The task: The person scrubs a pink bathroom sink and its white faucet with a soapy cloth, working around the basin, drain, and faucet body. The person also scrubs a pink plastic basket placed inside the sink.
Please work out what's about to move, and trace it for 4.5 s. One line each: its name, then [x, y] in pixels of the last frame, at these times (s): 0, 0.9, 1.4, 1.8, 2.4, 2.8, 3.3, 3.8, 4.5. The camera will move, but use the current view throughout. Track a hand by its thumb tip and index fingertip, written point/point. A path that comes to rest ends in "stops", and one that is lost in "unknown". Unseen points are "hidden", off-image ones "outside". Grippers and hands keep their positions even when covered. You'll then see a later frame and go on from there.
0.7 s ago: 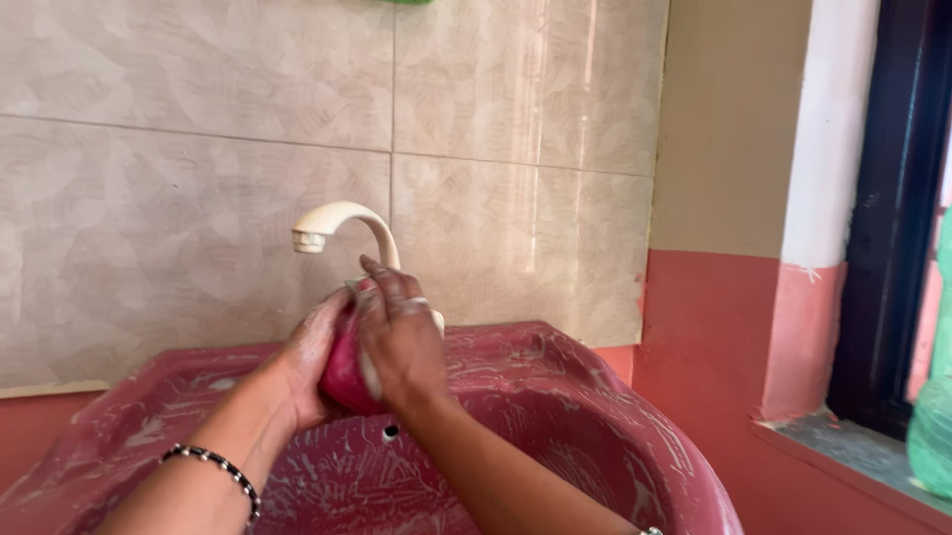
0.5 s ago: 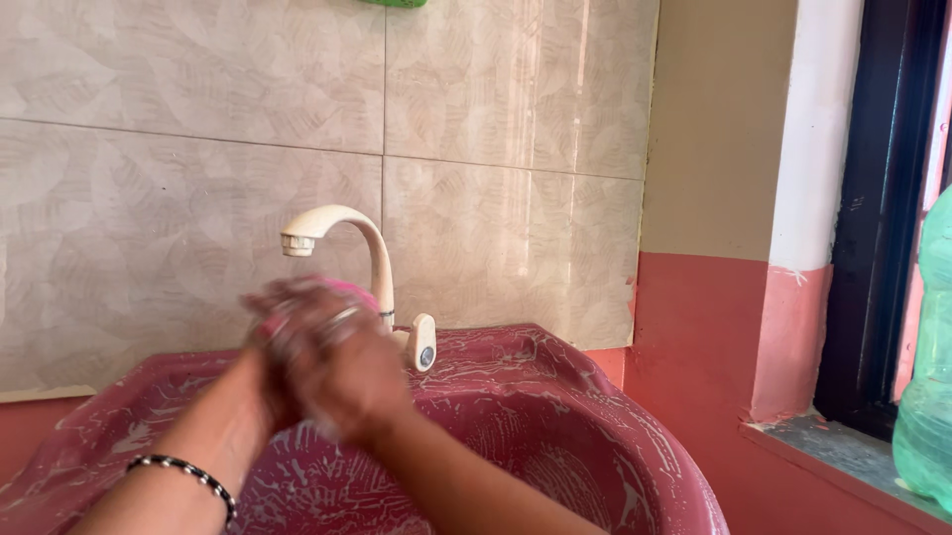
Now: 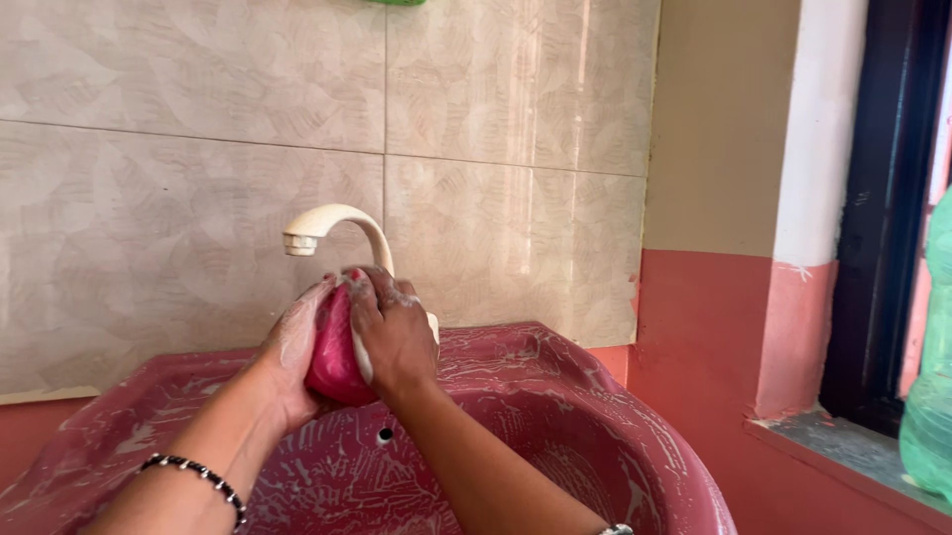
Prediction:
pink plastic soap case: [336, 351] [317, 338] [318, 368] [324, 363] [310, 358] [345, 342] [344, 341] [348, 359] [351, 360]
small soapy cloth: [361, 354] [314, 424] [342, 392] [348, 365] [383, 330] [402, 312] [378, 322] [366, 325] [375, 329]
left hand: [322, 276]/[374, 305] [305, 282]/[354, 307] [305, 299]/[359, 322] [302, 307]/[348, 327] [308, 279]/[355, 304] [332, 288]/[351, 298] [335, 274]/[365, 298] [327, 297]/[365, 314] [337, 295]/[369, 322]
right hand: [345, 288]/[341, 278] [291, 295]/[311, 226] [333, 297]/[337, 265] [357, 311]/[350, 293] [319, 306]/[328, 295] [391, 295]/[404, 300] [371, 307]/[357, 301] [354, 303]/[329, 306] [378, 303]/[353, 312]

